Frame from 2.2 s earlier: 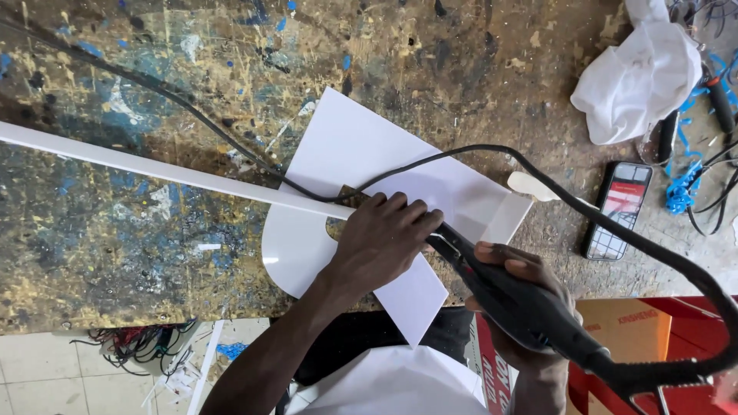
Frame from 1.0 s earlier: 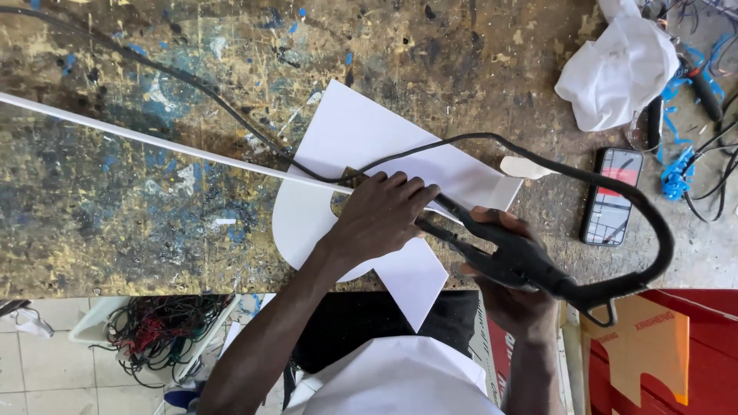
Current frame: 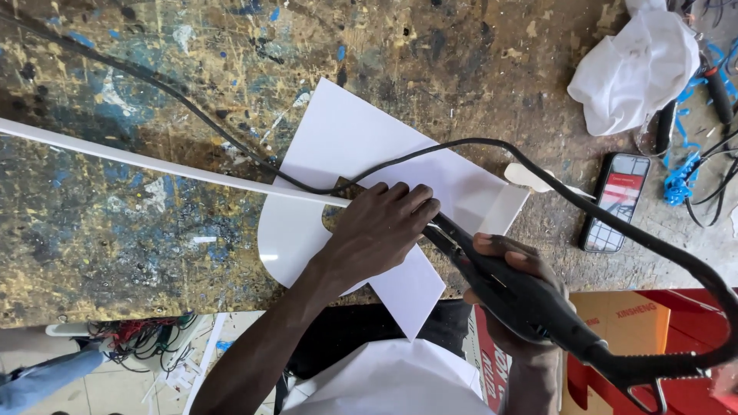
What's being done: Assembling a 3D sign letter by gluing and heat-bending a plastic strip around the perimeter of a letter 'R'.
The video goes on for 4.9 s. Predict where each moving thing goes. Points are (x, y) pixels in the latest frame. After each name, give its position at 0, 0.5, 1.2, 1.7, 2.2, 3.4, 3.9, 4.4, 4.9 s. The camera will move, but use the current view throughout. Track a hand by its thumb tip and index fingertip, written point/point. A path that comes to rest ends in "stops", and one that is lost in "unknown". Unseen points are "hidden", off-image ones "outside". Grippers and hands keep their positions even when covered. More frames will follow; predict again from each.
white plastic letter R: (378, 171) (378, 171) (378, 171) (378, 171) (378, 171) (378, 171) (414, 202) (421, 180) (431, 175)
long white plastic strip: (231, 181) (231, 184) (210, 175) (215, 180) (208, 174) (207, 173) (238, 186) (237, 193) (244, 204)
black corded heat-bending tongs: (513, 295) (512, 286) (521, 288) (510, 265) (512, 278) (407, 130) stops
left hand: (412, 226)/(429, 208) (406, 226)/(439, 200) (421, 224)/(441, 202) (420, 225)/(439, 203) (423, 230)/(435, 204) (374, 208)/(371, 200) (394, 213)/(393, 211) (398, 212)/(402, 211) (393, 220)/(414, 206)
right hand: (470, 300)/(510, 257) (479, 294)/(512, 247) (458, 255)/(483, 237) (473, 246)/(504, 211) (470, 254)/(503, 221) (430, 129)/(428, 77) (448, 245)/(445, 217) (441, 232)/(434, 204) (440, 231)/(434, 210)

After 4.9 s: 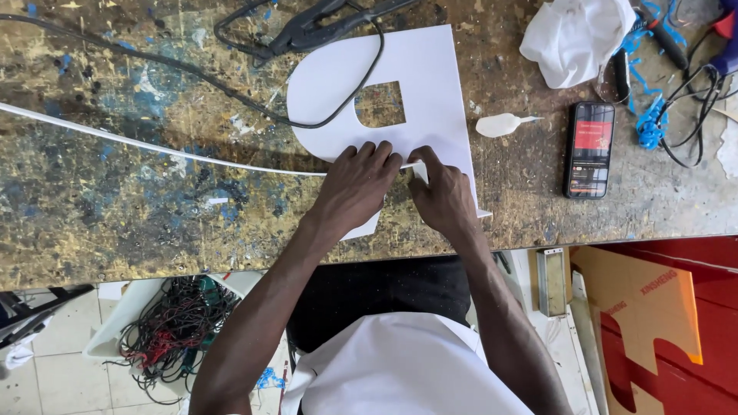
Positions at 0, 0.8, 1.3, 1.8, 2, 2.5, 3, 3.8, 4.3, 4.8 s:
long white plastic strip: (242, 167) (248, 165) (256, 167) (259, 163) (259, 164) (260, 160) (262, 160) (262, 163) stops
left hand: (375, 179)/(391, 165) (379, 178)/(395, 166) (380, 174)/(395, 161) (404, 167)/(414, 170) (403, 166)/(415, 168) (404, 160)/(413, 167) (407, 160)/(413, 163) (403, 161)/(408, 163) stops
right hand: (417, 183)/(409, 164) (422, 182)/(412, 160) (420, 182)/(411, 157) (417, 179)/(422, 158) (419, 182)/(424, 157) (419, 181)/(422, 157) (417, 181)/(420, 157) (418, 179)/(415, 156) (418, 178)/(413, 157) (495, 161)/(496, 155)

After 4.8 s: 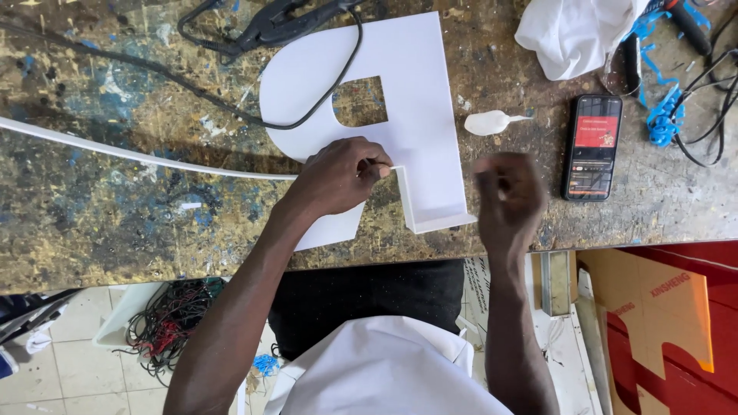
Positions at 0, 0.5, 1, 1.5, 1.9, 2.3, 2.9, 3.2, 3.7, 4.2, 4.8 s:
long white plastic strip: (231, 173) (233, 167) (249, 146) (251, 143) (252, 144) (256, 140) (259, 139) (262, 139) (267, 140) (261, 142) (248, 146)
small white glue bottle: (488, 122) (483, 124) (462, 137) (448, 128) (442, 133) (452, 133) (458, 149) (459, 158) (461, 174) (458, 151) (438, 142)
right hand: (485, 166)/(486, 159) (488, 136)/(484, 110) (449, 151)/(458, 133) (434, 146)/(444, 128) (428, 149)/(435, 129) (437, 147)/(447, 130) (443, 162)/(454, 143) (445, 170)/(455, 154) (452, 186)/(457, 167) (442, 163)/(458, 142) (426, 158)/(434, 131)

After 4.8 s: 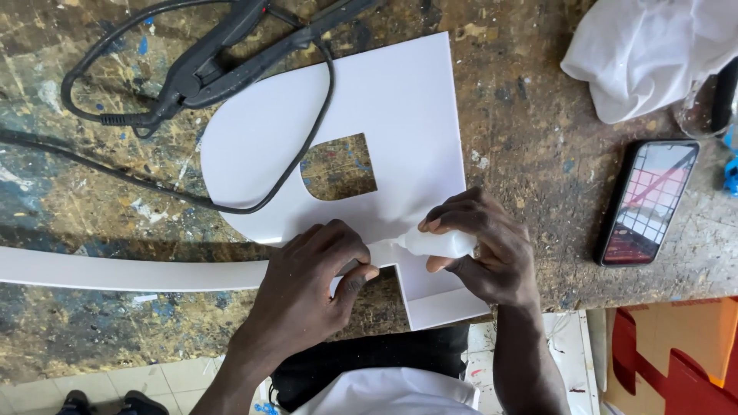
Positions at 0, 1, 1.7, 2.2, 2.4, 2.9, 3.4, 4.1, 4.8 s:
white plastic letter R: (371, 205) (371, 205) (371, 205) (371, 205) (371, 205) (371, 205) (370, 210) (398, 197) (400, 194)
long white plastic strip: (184, 276) (168, 309) (164, 319) (164, 325) (167, 332) (175, 327) (169, 319) (174, 258) (187, 252)
small white glue bottle: (438, 242) (530, 207) (531, 215) stops
left hand: (370, 268)/(363, 269) (366, 268)/(366, 267) (368, 265)/(367, 261) (371, 270)/(366, 269) (372, 273)/(369, 273) (369, 276)/(348, 259) (348, 263)/(344, 261) (360, 241)/(364, 249) (382, 242)/(381, 249)
right hand: (422, 259)/(433, 228) (511, 213)/(544, 189) (392, 274)/(388, 269) (389, 278)/(380, 268) (391, 283)/(383, 269) (390, 280)/(388, 267) (386, 276)/(387, 265) (407, 252)/(402, 246) (409, 247)/(411, 243)

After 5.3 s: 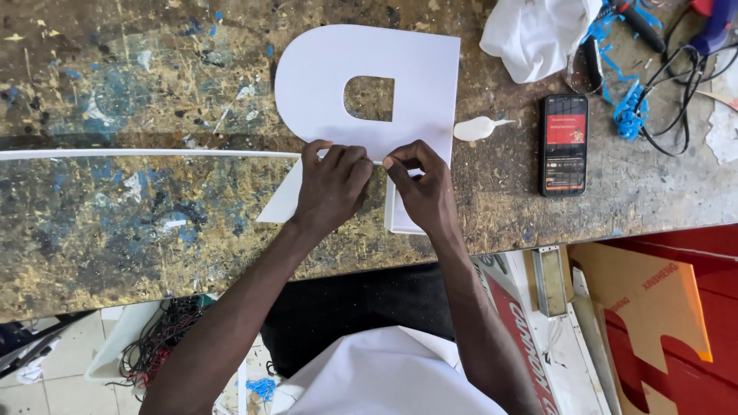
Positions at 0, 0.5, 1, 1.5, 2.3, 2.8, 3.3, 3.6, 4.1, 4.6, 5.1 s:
long white plastic strip: (219, 152) (234, 155) (233, 158) (227, 155) (230, 154) (227, 157) (223, 152) (227, 152) (225, 150) (232, 164) (226, 168)
left hand: (368, 169)/(365, 171) (382, 164)/(366, 167) (381, 166)/(365, 171) (376, 165)/(366, 168) (375, 166)/(364, 170) (367, 169)/(366, 167) (372, 165)/(367, 166) (371, 167)/(369, 168) (373, 164)/(367, 166) (385, 167)/(366, 172) (387, 168)/(364, 170)
right hand: (388, 160)/(390, 163) (388, 159)/(391, 164) (399, 156)/(399, 162) (401, 165)/(397, 162) (388, 228)/(403, 167) (399, 171)/(396, 160) (396, 162)/(398, 168) (396, 163)/(398, 167) (409, 179)/(404, 170) (413, 194)/(404, 182) (412, 189)/(402, 183)

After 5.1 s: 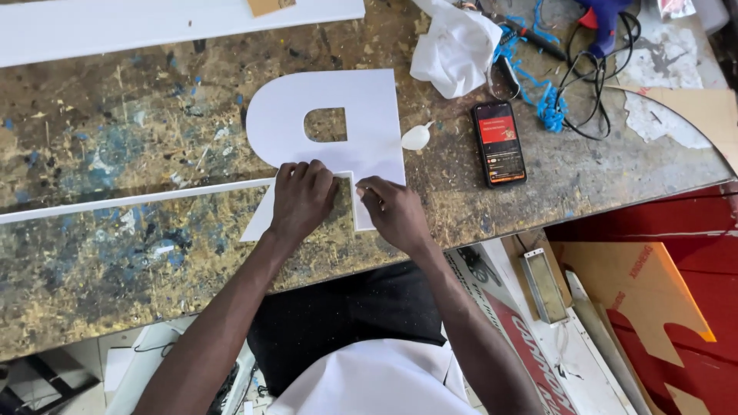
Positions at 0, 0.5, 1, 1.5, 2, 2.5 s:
long white plastic strip: (202, 190) (198, 188) (188, 166) (195, 164) (161, 173) (139, 186)
left hand: (344, 180)/(326, 185) (318, 181)/(314, 178) (301, 173)/(305, 164) (307, 179)/(307, 172) (308, 171)/(300, 166) (305, 171)/(291, 161)
right hand: (364, 192)/(355, 189) (402, 180)/(395, 178) (399, 132)/(415, 113) (405, 137)/(425, 124) (430, 146)/(447, 122) (419, 173)/(418, 165)

